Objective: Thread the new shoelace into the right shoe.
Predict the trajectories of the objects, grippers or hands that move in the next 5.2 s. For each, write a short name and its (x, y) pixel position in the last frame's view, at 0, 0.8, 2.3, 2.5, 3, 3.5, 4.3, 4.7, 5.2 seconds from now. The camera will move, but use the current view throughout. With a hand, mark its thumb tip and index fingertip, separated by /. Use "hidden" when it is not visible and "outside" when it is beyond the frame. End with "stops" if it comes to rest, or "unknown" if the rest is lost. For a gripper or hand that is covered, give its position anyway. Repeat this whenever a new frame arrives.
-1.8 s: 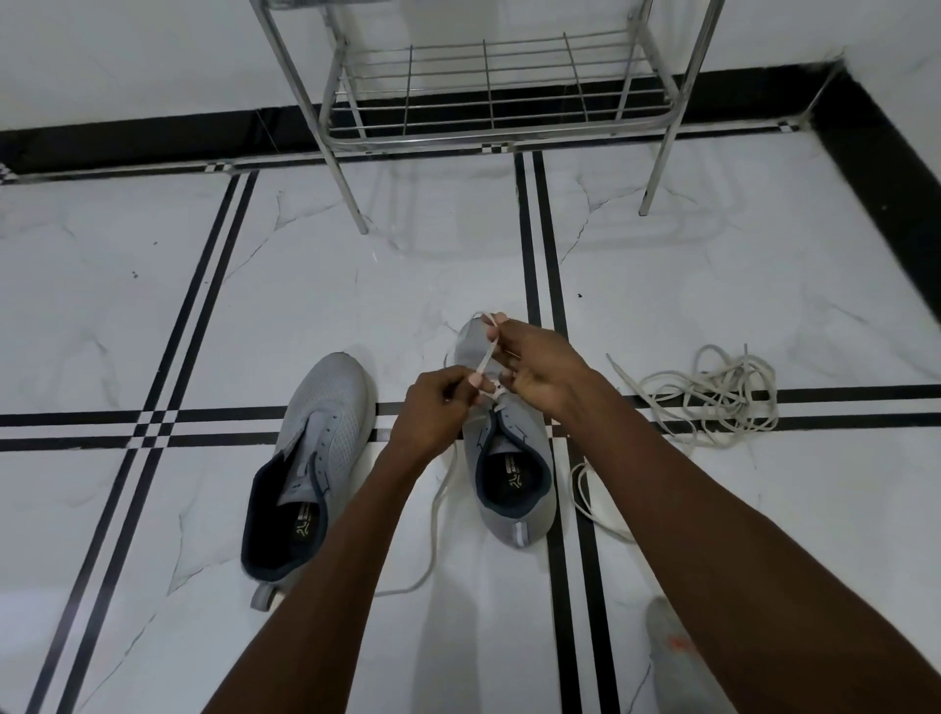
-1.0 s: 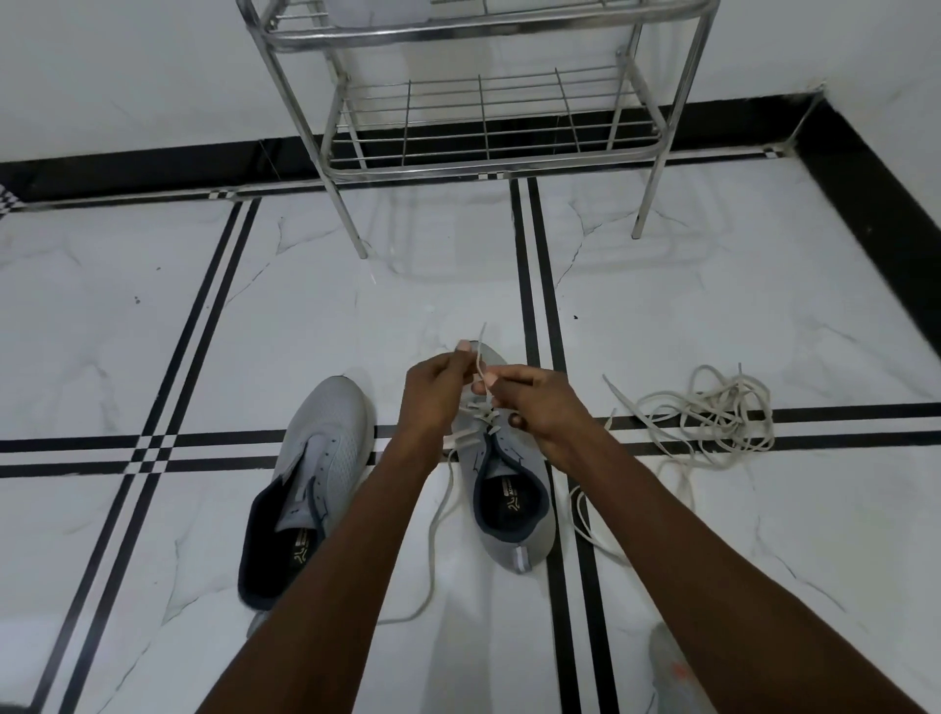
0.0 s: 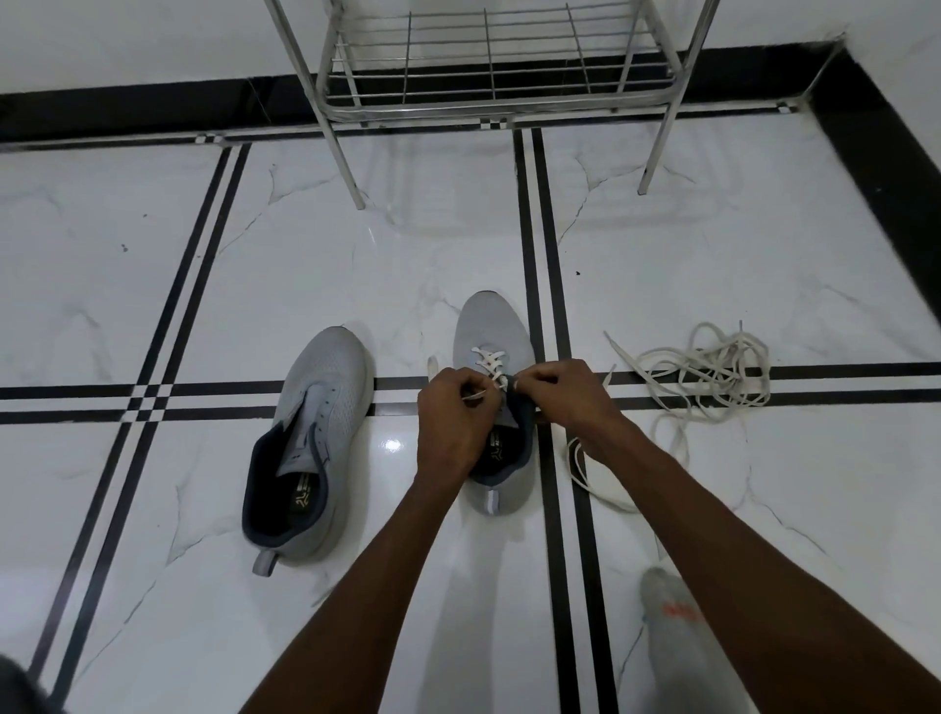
white shoelace: (488, 371) (485, 372) (498, 371) (489, 368) (485, 364) (489, 367) (500, 337) (516, 334) (512, 333)
left hand: (492, 384)/(489, 386) (497, 383)/(492, 384) (493, 385)/(496, 400) (493, 381)/(496, 395) (486, 375)/(487, 384) (482, 379)/(482, 385) (480, 323)/(486, 327) (507, 320)/(510, 322) (507, 326)/(508, 330)
right hand: (521, 383)/(511, 388) (521, 382)/(511, 388) (583, 395)/(578, 383) (514, 381)/(511, 381) (509, 378)/(504, 383) (518, 379)/(510, 377) (553, 333)/(555, 338) (537, 338)/(546, 334) (534, 318)/(541, 318)

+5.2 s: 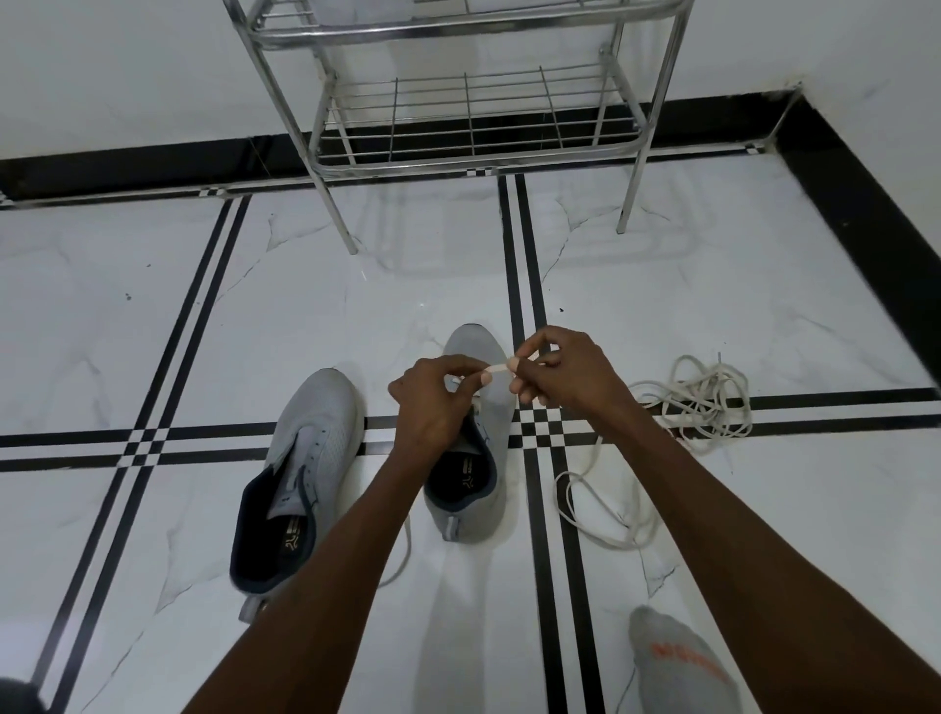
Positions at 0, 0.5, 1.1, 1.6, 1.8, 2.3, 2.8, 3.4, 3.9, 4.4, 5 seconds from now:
white shoelace: (493, 372) (462, 390) (439, 396) (436, 397) (437, 398) (443, 396) (444, 391) (460, 392) (457, 400) stops
left hand: (488, 366)/(490, 370) (465, 439)/(448, 425) (434, 427)/(438, 423) (432, 427)/(438, 422) (434, 428)/(439, 422) (437, 427)/(444, 422) (441, 429)/(448, 425) (437, 420)/(443, 421) (395, 431)/(392, 426) (395, 431)/(402, 434) (387, 438)/(388, 434)
right hand: (513, 359)/(520, 358) (485, 360)/(479, 355) (460, 407)/(454, 406) (459, 421)/(458, 428) (455, 427)/(461, 435) (447, 431)/(463, 439) (458, 419)/(467, 418) (445, 418)/(463, 435) (457, 421)/(464, 426) (467, 421)/(474, 426) (466, 420)/(470, 422)

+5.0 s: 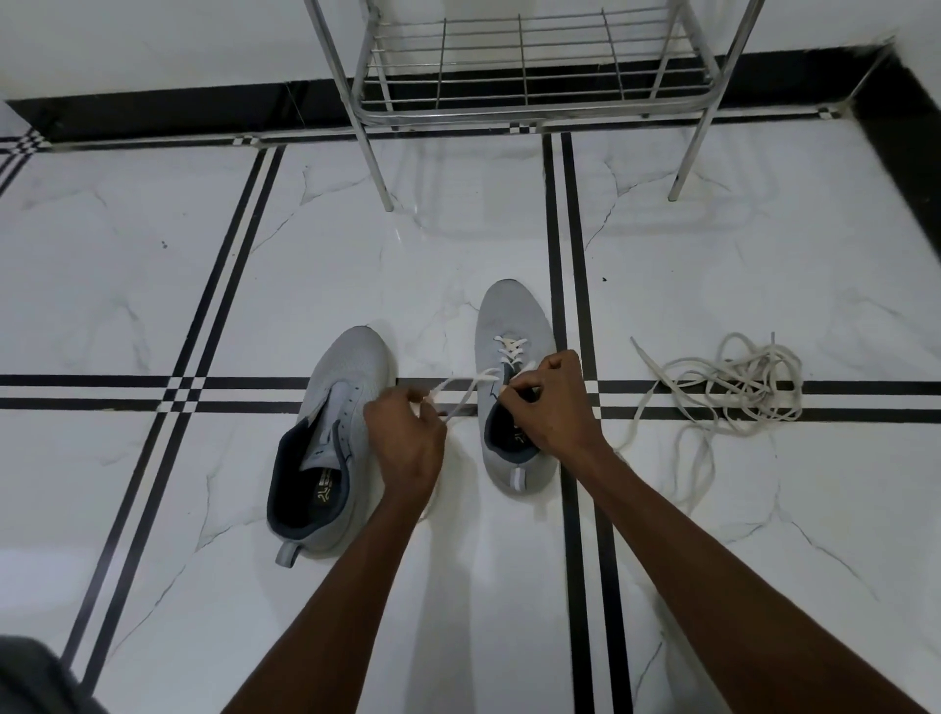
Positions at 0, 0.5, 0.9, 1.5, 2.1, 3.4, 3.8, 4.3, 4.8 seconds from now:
white shoelace: (497, 365) (496, 374) (500, 367) (509, 352) (508, 350) (509, 357) (509, 354) (510, 349) (511, 345)
left hand: (422, 399)/(423, 396) (444, 412)/(451, 421) (458, 385)/(478, 419) (488, 331)/(497, 335) (457, 385)/(461, 386) (512, 385)/(512, 385) (513, 376)/(509, 378) (509, 372)/(505, 374) (508, 371)/(500, 361)
right hand: (505, 386)/(508, 388) (509, 388)/(512, 390) (501, 381)/(509, 390) (516, 317)/(501, 339) (552, 288)/(541, 286) (536, 380)/(530, 380) (535, 377)/(528, 376) (532, 380)/(529, 369) (533, 368)/(527, 370)

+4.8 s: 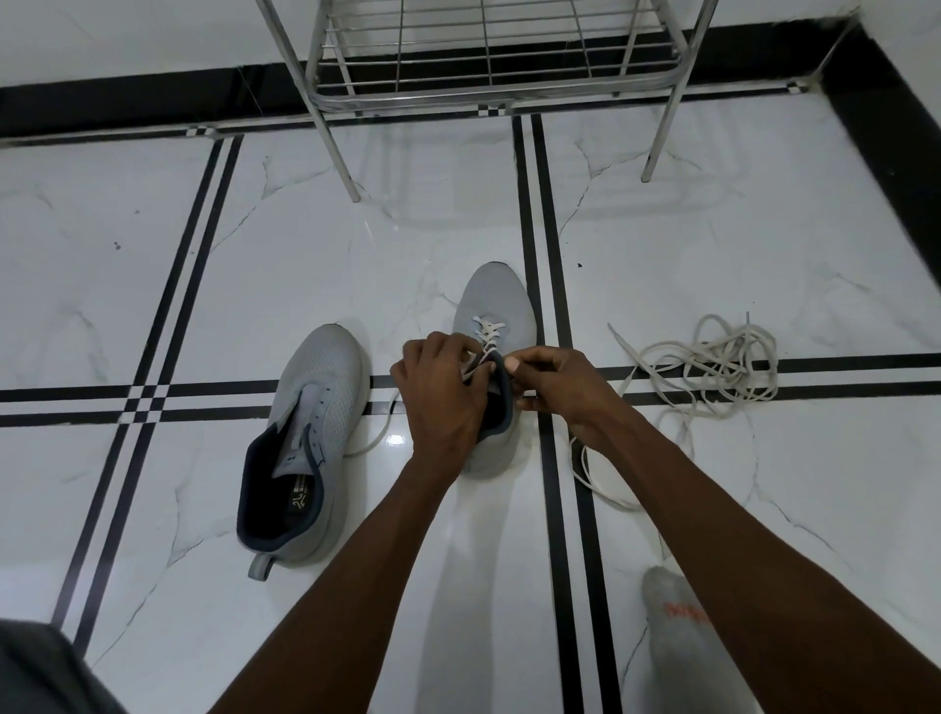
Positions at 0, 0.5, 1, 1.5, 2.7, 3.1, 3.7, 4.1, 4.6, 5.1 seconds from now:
left hand: (483, 365)/(475, 355) (482, 365)/(485, 393) (484, 368)/(494, 392) (480, 369)/(485, 384) (478, 367)/(485, 392) (473, 367)/(477, 387) (450, 364)/(445, 349) (436, 332)/(452, 367) (465, 319)/(486, 306) (477, 328)/(459, 303)
right hand: (509, 361)/(503, 363) (496, 358)/(499, 368) (540, 361)/(540, 338) (525, 362)/(523, 354) (505, 367)/(498, 370) (489, 367)/(491, 376) (501, 366)/(514, 378) (520, 310)/(506, 341) (492, 325)/(489, 308) (480, 329)/(475, 327)

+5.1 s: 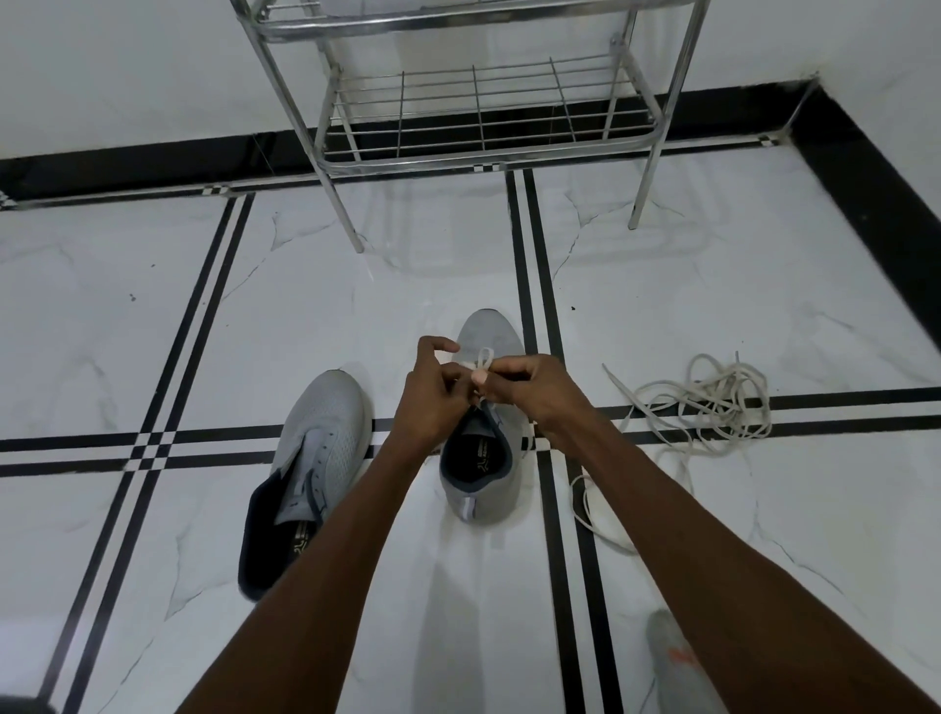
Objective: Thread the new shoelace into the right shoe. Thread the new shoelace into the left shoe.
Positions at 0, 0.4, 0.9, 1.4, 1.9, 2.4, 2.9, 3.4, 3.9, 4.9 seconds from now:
gray sneaker (right foot): (484, 418) (483, 417) (485, 418) (497, 418) (536, 418) stops
gray sneaker (left foot): (306, 487) (306, 487) (306, 487) (306, 487) (306, 487) (306, 487) (306, 487) (306, 487) (306, 487) (377, 496)
white shoelace: (482, 371) (475, 388) (484, 380) (493, 404) (513, 407) (538, 407) stops
white shoelace: (598, 517) (598, 517) (598, 517) (598, 517) (598, 517) (598, 517) (642, 508) (636, 475) (589, 459) (566, 468)
left hand: (475, 372)/(457, 349) (475, 385)/(455, 360) (475, 381)/(486, 358) (448, 414)/(453, 414) (492, 415)/(481, 403) (501, 416)/(493, 404) (512, 404)/(505, 396) (519, 305)/(520, 315) (307, 395)/(314, 392) (361, 451)/(365, 444)
right hand: (477, 373)/(473, 371) (486, 385)/(480, 382) (479, 377)/(491, 372) (533, 408)/(547, 411) (542, 412)/(539, 409) (621, 426)/(609, 421) (623, 470)/(612, 463) (535, 337)/(523, 326) (376, 411)/(372, 412) (380, 437)/(376, 444)

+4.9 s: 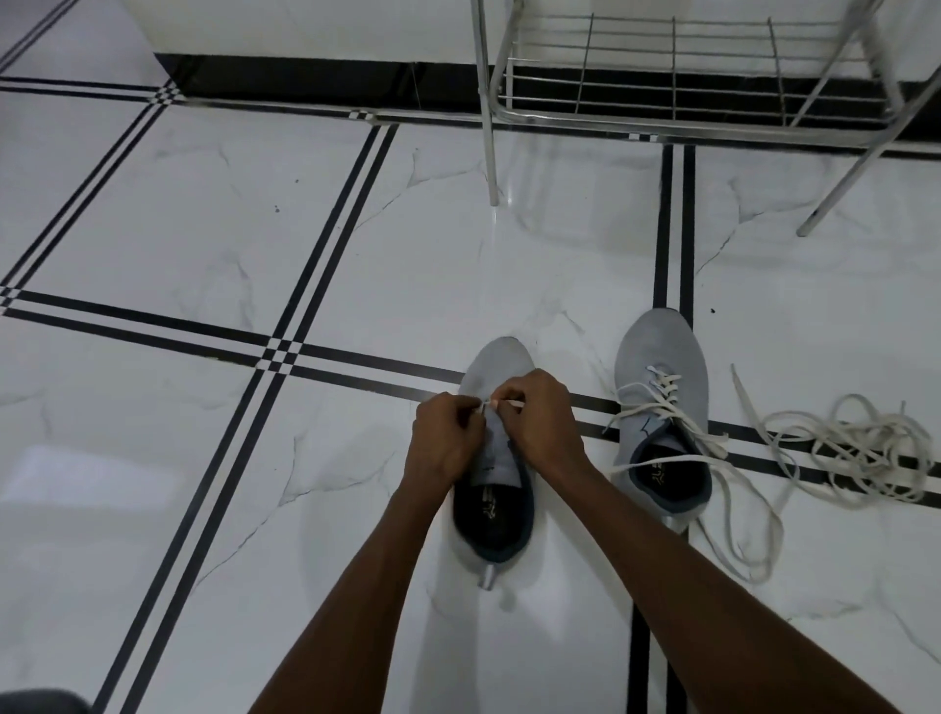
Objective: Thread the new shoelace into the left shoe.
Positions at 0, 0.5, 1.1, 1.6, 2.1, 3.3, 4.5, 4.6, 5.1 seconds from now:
gray sneaker (left foot): (494, 455) (516, 451) (513, 453) (514, 453) (510, 453) (512, 456) stops
white shoelace: (706, 483) (709, 480) (713, 482) (714, 477) (716, 480) (610, 441) (467, 428) (459, 428) (488, 409)
left hand: (478, 407)/(479, 401) (487, 409)/(491, 398) (482, 409)/(492, 397) (486, 400)/(497, 412) (485, 401)/(483, 401) (481, 411)/(485, 404) (549, 393)/(550, 388) (536, 387)/(536, 385) (472, 388)/(447, 364)
right hand: (498, 398)/(493, 404) (512, 399)/(509, 404) (509, 395)/(511, 401) (512, 406)/(508, 409) (492, 401)/(503, 415) (495, 412)/(502, 421) (558, 400)/(555, 394) (558, 399)/(558, 386) (562, 385)/(555, 388)

